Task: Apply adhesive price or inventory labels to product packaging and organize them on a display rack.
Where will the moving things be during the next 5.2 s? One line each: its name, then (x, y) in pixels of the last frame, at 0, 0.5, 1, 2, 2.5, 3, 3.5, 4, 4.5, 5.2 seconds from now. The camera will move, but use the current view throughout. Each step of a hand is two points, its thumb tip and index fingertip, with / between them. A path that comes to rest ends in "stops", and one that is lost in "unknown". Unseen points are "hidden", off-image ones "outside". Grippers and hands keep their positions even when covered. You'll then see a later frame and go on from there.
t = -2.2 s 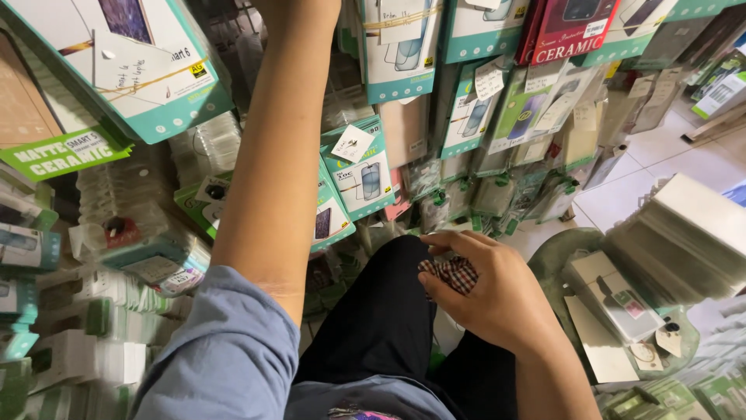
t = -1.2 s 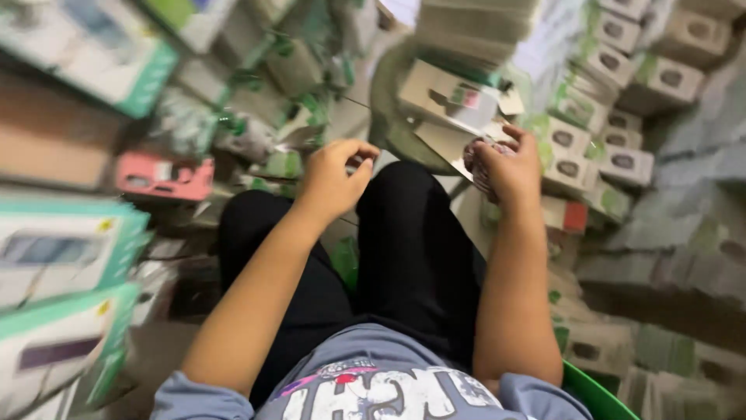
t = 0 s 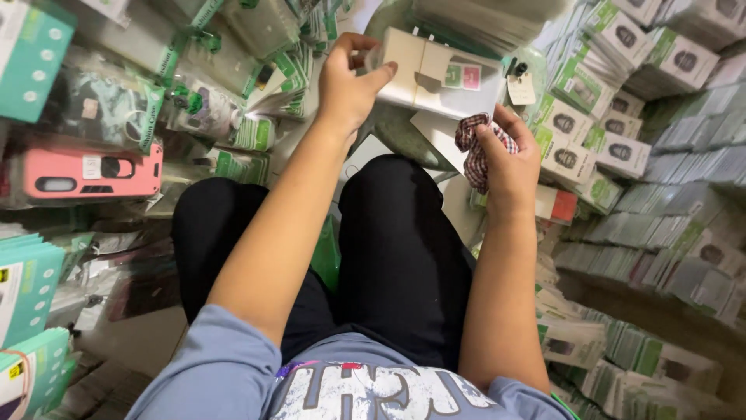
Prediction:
red and white checkered cloth: (480, 149) (388, 199) (326, 196) (386, 209) (554, 144) (559, 135) (527, 142) (558, 160) (539, 139) (504, 139)
stack of white phone case packages: (441, 77) (231, 208) (63, 349) (216, 239) (352, 187) (457, 97) (475, 83) (470, 76) (469, 60) (470, 61)
tan rubber band: (420, 70) (313, 182) (294, 194) hidden hidden hidden hidden hidden (503, 136) hidden
left hand: (391, 73)/(374, 49) (312, 208)/(284, 180) (287, 258)/(267, 229) (251, 244)/(223, 214) (305, 216)/(297, 183) (402, 101)/(384, 68) (425, 79)/(413, 42) (427, 66)/(411, 42) (417, 50)/(410, 14) (381, 81)/(377, 62)
right hand: (484, 133)/(493, 108) (349, 198)/(357, 174) (287, 193)/(311, 197) (363, 192)/(368, 184) (552, 127)/(555, 132) (550, 124)/(554, 122) (524, 121)/(522, 117) (552, 138)/(551, 135) (530, 125)/(535, 116) (498, 121)/(498, 110)

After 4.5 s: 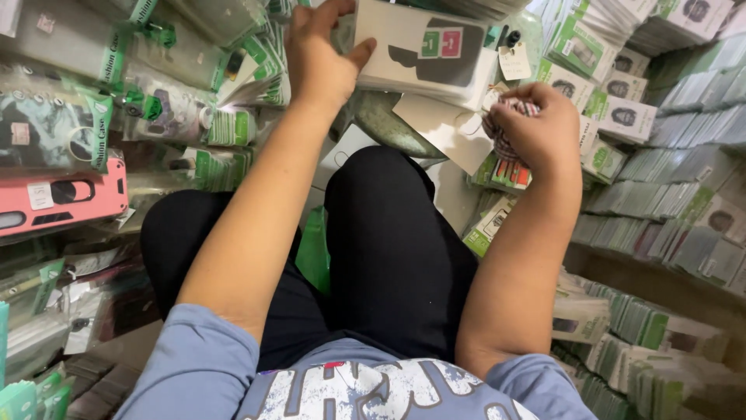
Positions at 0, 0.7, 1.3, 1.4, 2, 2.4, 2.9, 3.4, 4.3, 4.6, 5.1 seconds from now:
red and white checkered cloth: (508, 124) (466, 130) (501, 134) (509, 133) (488, 130) (486, 133) (484, 170) (489, 160) (359, 241) (265, 285) (254, 319)
white-backed package with dark printed phone case: hidden (376, 99) (349, 104) (351, 105) (336, 125) (343, 134) (355, 148) (347, 151) (208, 250) (226, 248) (208, 270)
tan rubber band: (470, 125) hidden hidden hidden hidden (453, 120) (440, 131) (422, 146) stops
left hand: (367, 45)/(351, 9) (317, 88)/(308, 69) (291, 104)/(280, 91) (289, 103)/(277, 92) (277, 120)/(266, 108) (281, 126)/(274, 113) (295, 133)/(287, 125) (287, 136)/(280, 127) (184, 271)/(244, 180) (151, 266)/(254, 196) (150, 281)/(230, 216)
right hand: (496, 110)/(502, 99) (456, 112)/(456, 100) (500, 120)/(507, 110) (502, 120)/(515, 102) (495, 109)/(493, 103) (483, 126)/(477, 116) (458, 171)/(452, 130) (477, 167)/(483, 135) (363, 229)/(356, 201) (279, 306)/(248, 267) (273, 343)/(249, 330)

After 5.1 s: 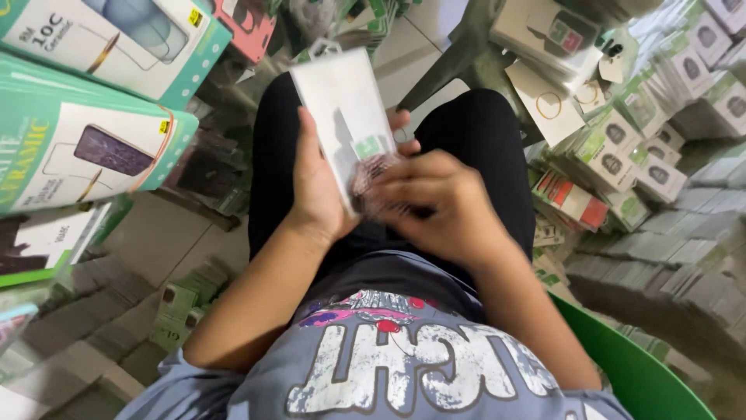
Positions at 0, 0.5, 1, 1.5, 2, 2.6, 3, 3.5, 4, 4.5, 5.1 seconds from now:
red and white checkered cloth: (379, 184) (376, 174) (430, 141) (397, 183) (413, 187) (386, 197) (428, 158) (440, 149) (477, 127) (489, 139) (477, 154)
white-backed package with dark printed phone case: (347, 131) (383, 145) (410, 183) (398, 177) (391, 142) (369, 150) (399, 161) (412, 182) (412, 158) (373, 175) (406, 166)
left hand: (309, 113)/(380, 95) (338, 126)/(402, 128) (358, 139)/(430, 155) (364, 142)/(414, 151) (386, 132)/(383, 101) (320, 109)/(402, 116) (365, 140)/(413, 143) (390, 153)/(425, 153) (423, 187)/(411, 131) (366, 155)/(392, 134) (404, 186)/(404, 179)
right hand: (381, 214)/(375, 190) (375, 206)/(377, 191) (415, 173)/(430, 173) (386, 189)/(409, 189) (373, 203)/(398, 169) (380, 218)/(383, 204) (397, 169)/(408, 150) (416, 154)/(429, 140) (461, 119)/(470, 107) (484, 125)/(494, 115) (453, 149)/(460, 136)

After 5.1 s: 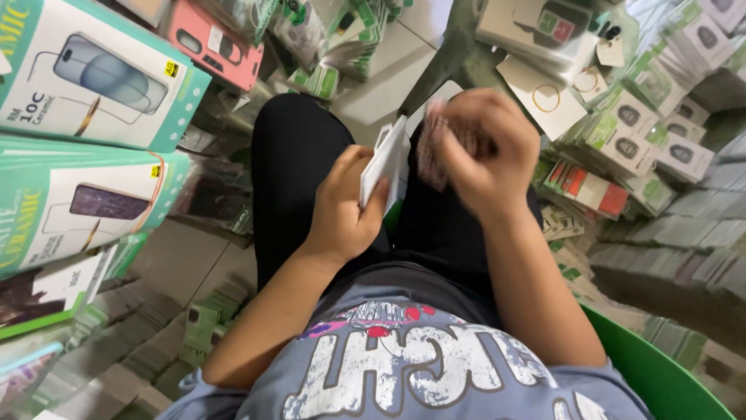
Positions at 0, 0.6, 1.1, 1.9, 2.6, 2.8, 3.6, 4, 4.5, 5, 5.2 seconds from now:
red and white checkered cloth: (445, 145) (438, 161) (459, 126) (452, 127) (471, 128) (388, 194) outside hidden hidden hidden outside
white-backed package with dark printed phone case: (387, 166) (391, 182) (387, 193) (387, 197) (371, 190) (332, 169) hidden hidden hidden hidden hidden
left hand: (387, 185)/(387, 178) (397, 194)/(398, 178) (397, 195)/(386, 162) (405, 185)/(384, 150) (381, 183)/(373, 159) (324, 167)/(329, 141) unknown
right hand: (421, 144)/(427, 129) (428, 142)/(435, 128) (446, 119)/(449, 90) (469, 115)/(456, 95) (443, 121)/(447, 126) (362, 212)/(377, 151) unknown

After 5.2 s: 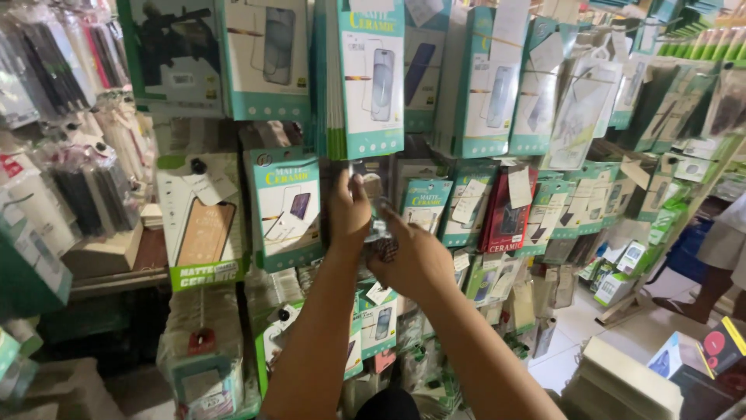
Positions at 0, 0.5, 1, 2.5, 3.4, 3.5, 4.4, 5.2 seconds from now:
red and white checkered cloth: (384, 250) (453, 323) (584, 368) (536, 381) (480, 385) (490, 384) (495, 397) (491, 394)
white-backed package with dark printed phone case: (373, 198) (380, 173) hidden hidden hidden hidden hidden hidden
white-backed package with ring-holder phone case: hidden hidden hidden (495, 351) (464, 368) (475, 376) (479, 385) (483, 397)
left hand: (359, 180)/(354, 174) (376, 190)/(360, 167) (499, 317)/(501, 305) (480, 340)/(467, 318) (441, 342)/(476, 349) (451, 348)/(477, 349) (455, 356)/(490, 370) (465, 360)/(494, 379)
right hand: (371, 262)/(382, 207) (440, 335)/(437, 292) (575, 362)/(591, 351) (515, 371)/(526, 356) (487, 404)/(487, 392) (491, 401)/(491, 386) (500, 410)/(502, 399) (492, 400)/(495, 389)

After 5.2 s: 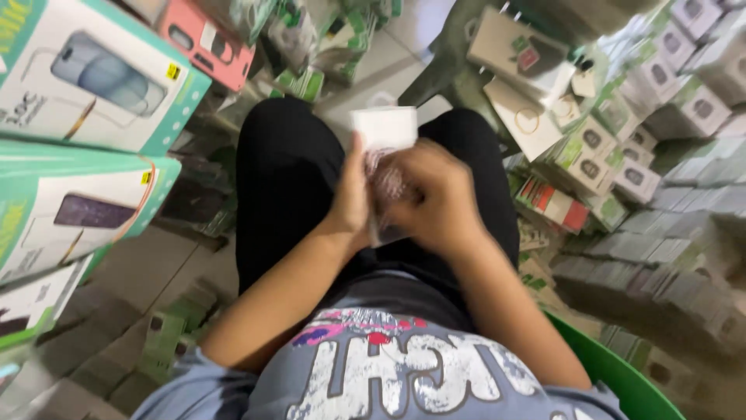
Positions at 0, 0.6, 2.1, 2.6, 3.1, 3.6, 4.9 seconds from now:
red and white checkered cloth: (390, 183) (394, 187) (451, 141) (439, 145) (454, 170) (451, 158) (485, 140)
white-backed package with ring-holder phone case: (387, 173) (397, 167) (417, 170) (411, 181) (394, 188) (397, 169) (407, 142)
left hand: (354, 125)/(407, 138) (383, 155)/(392, 146) (391, 149)/(431, 154) (386, 163)/(426, 172) (407, 183)/(373, 118) (413, 177)/(411, 147) (402, 182)/(392, 168)
right hand: (393, 190)/(397, 176) (380, 188)/(398, 167) (428, 161)/(434, 138) (422, 152)/(430, 131) (416, 181)/(439, 151) (429, 154)/(431, 147) (458, 145)/(462, 133)

